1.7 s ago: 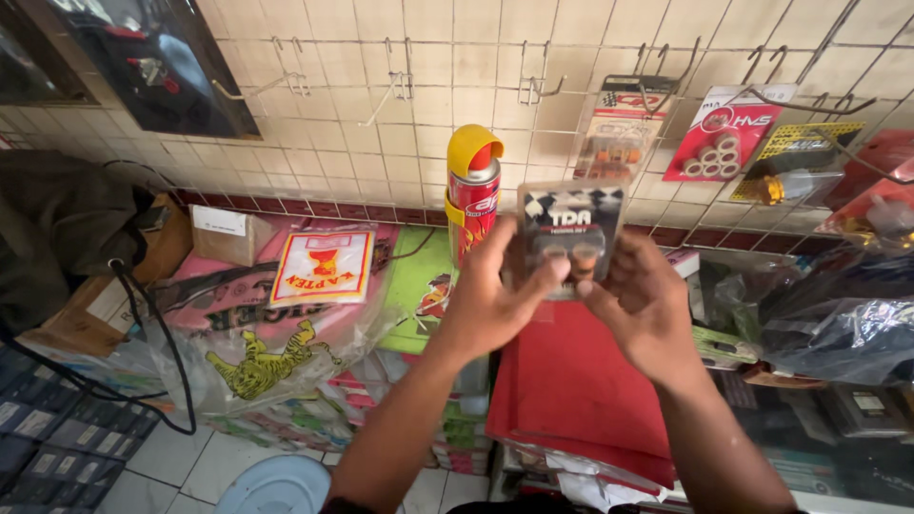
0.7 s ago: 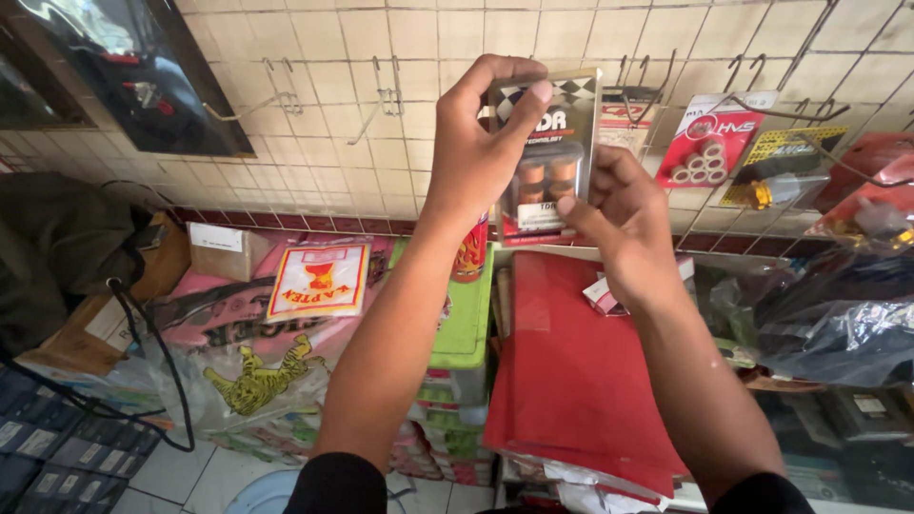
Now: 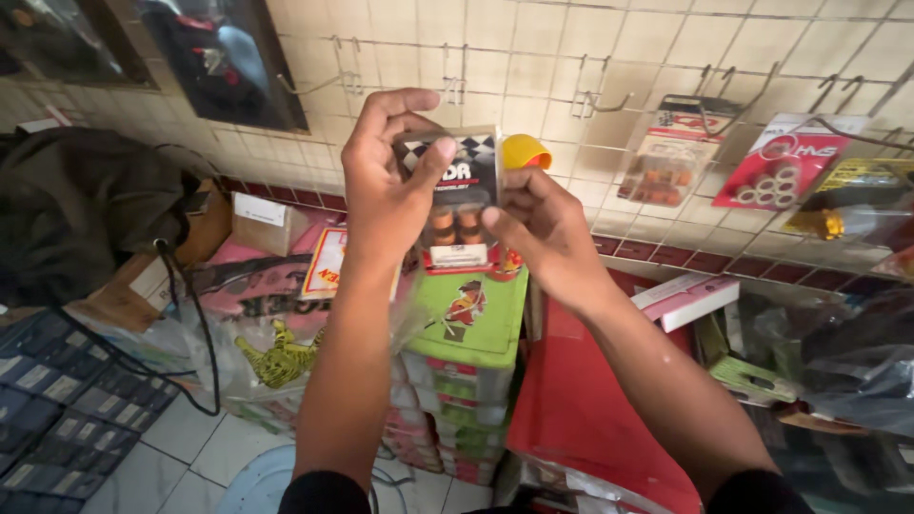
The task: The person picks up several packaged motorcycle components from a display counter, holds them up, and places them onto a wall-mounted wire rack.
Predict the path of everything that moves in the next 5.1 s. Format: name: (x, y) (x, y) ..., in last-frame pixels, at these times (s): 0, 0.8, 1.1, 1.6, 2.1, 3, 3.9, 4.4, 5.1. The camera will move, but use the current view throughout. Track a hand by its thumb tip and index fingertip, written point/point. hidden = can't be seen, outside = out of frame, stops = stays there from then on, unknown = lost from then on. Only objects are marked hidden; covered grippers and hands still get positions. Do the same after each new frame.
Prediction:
TDR checkered pack of copper rollers: (454, 200) (413, 188) (414, 177) (441, 106) (452, 96) (413, 105) (413, 105) hidden hidden
left hand: (458, 137)/(433, 98) (410, 121)/(415, 114) (412, 118)/(410, 113) (436, 77)/(416, 56) (444, 88)/(446, 61) (388, 159)/(377, 116) outside outside outside
right hand: (488, 214)/(490, 191) (446, 137)/(442, 137) (438, 132)/(438, 122) (428, 158)/(428, 99) (443, 186)/(439, 132) (401, 232)/(408, 170) outside outside outside

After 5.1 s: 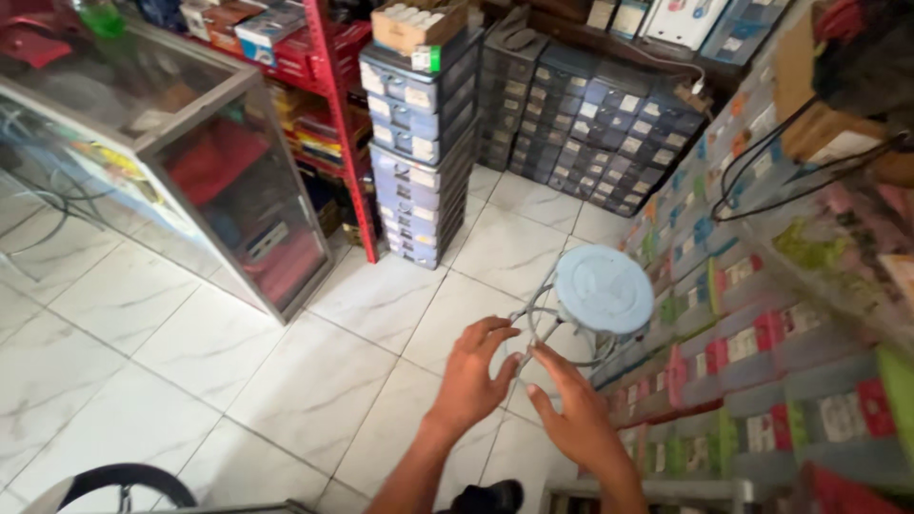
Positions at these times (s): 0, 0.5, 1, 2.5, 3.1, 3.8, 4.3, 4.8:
left hand: (517, 359)/(517, 332) (416, 454)/(406, 431) outside outside outside outside outside outside
right hand: (529, 388)/(533, 345) (453, 493)/(449, 438) outside outside outside outside outside outside

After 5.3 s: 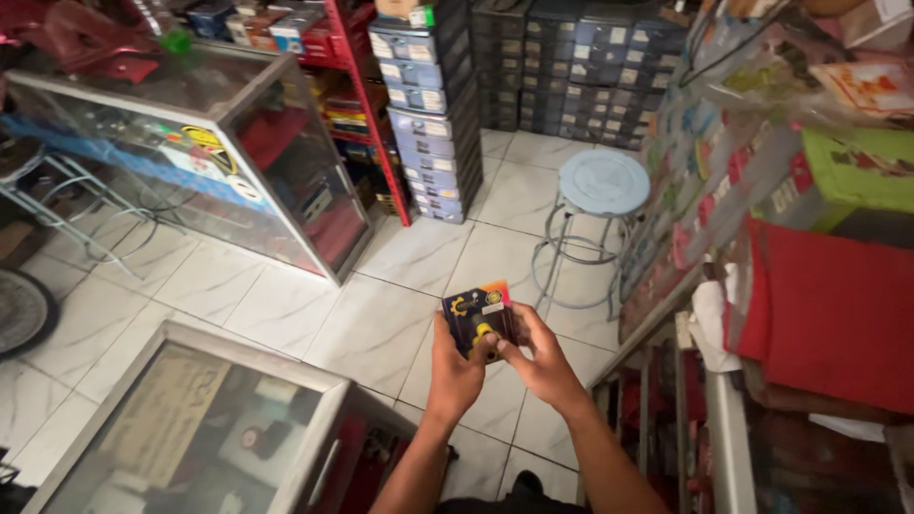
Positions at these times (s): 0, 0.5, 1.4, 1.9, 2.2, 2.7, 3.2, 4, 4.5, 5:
dark blue pack of yellow rollers: (480, 321) (535, 280) (555, 187) (554, 150) (584, 138) (657, 71) (740, 58) (828, 2) outside outside
left hand: (490, 332)/(470, 311) (543, 291)/(526, 271) (559, 194)/(553, 177) (558, 158)/(555, 143) (584, 143)/(582, 127) (657, 69)/(652, 63) (745, 48)/(749, 44) outside outside outside
right hand: (497, 340)/(501, 307) (553, 301)/(557, 279) (561, 209)/(569, 202) (560, 168)/(568, 159) (586, 161)/(595, 152) (657, 95)/(668, 86) (728, 83)/(752, 75) (813, 31)/(839, 20) outside outside

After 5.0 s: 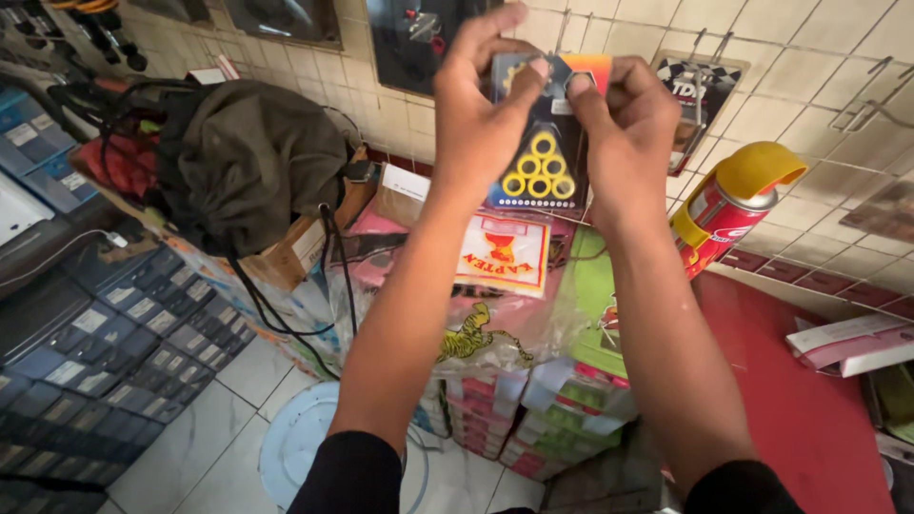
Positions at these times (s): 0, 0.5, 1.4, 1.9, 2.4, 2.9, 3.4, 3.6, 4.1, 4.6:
dark blue pack of yellow rollers: (543, 133) (557, 116) (598, 76) (604, 77) (609, 73) (574, 103) (574, 103) (574, 103) hidden hidden
left hand: (540, 69)/(523, 16) (559, 55)/(535, 4) (591, 37)/(587, 17) (598, 56)/(604, 36) (594, 60)/(604, 35) (539, 145)/(540, 117) (459, 340)/(447, 317) (395, 460)/(377, 440) outside outside
right hand: (577, 76)/(577, 80) (597, 67)/(593, 66) (594, 114)/(625, 46) (599, 122)/(605, 62) (600, 115)/(601, 74) (567, 152)/(586, 89) (470, 344)/(465, 297) (403, 461)/(383, 421) outside outside

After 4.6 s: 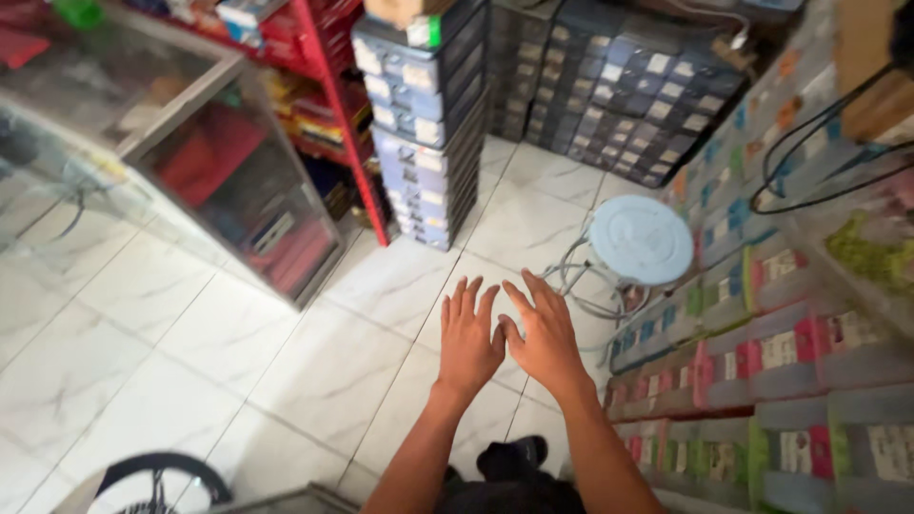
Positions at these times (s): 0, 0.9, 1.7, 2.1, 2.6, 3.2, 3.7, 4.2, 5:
left hand: (499, 324)/(494, 286) (363, 509)/(323, 481) outside outside unknown
right hand: (504, 319)/(506, 283) (355, 493)/(333, 456) outside outside outside unknown

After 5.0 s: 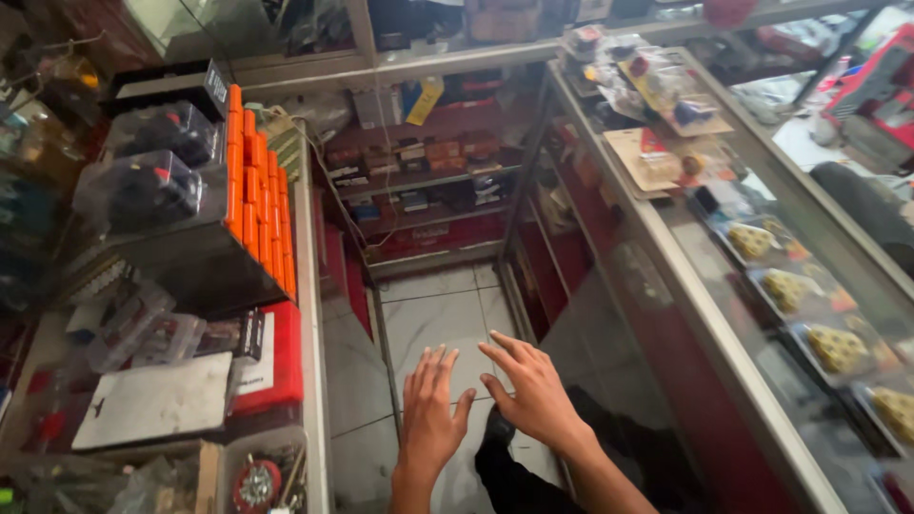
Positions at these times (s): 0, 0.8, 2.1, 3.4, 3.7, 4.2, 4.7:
left hand: (473, 391)/(453, 349) (450, 210)/(437, 180) (503, 125)/(507, 102) outside (617, 30)/(617, 18) (614, 31)/(622, 20) (626, 21)/(623, 20)
right hand: (485, 379)/(482, 343) (460, 193)/(459, 170) (506, 126)/(516, 111) (577, 14)/(591, 5) outside (613, 30)/(624, 22) (615, 28)/(629, 20)

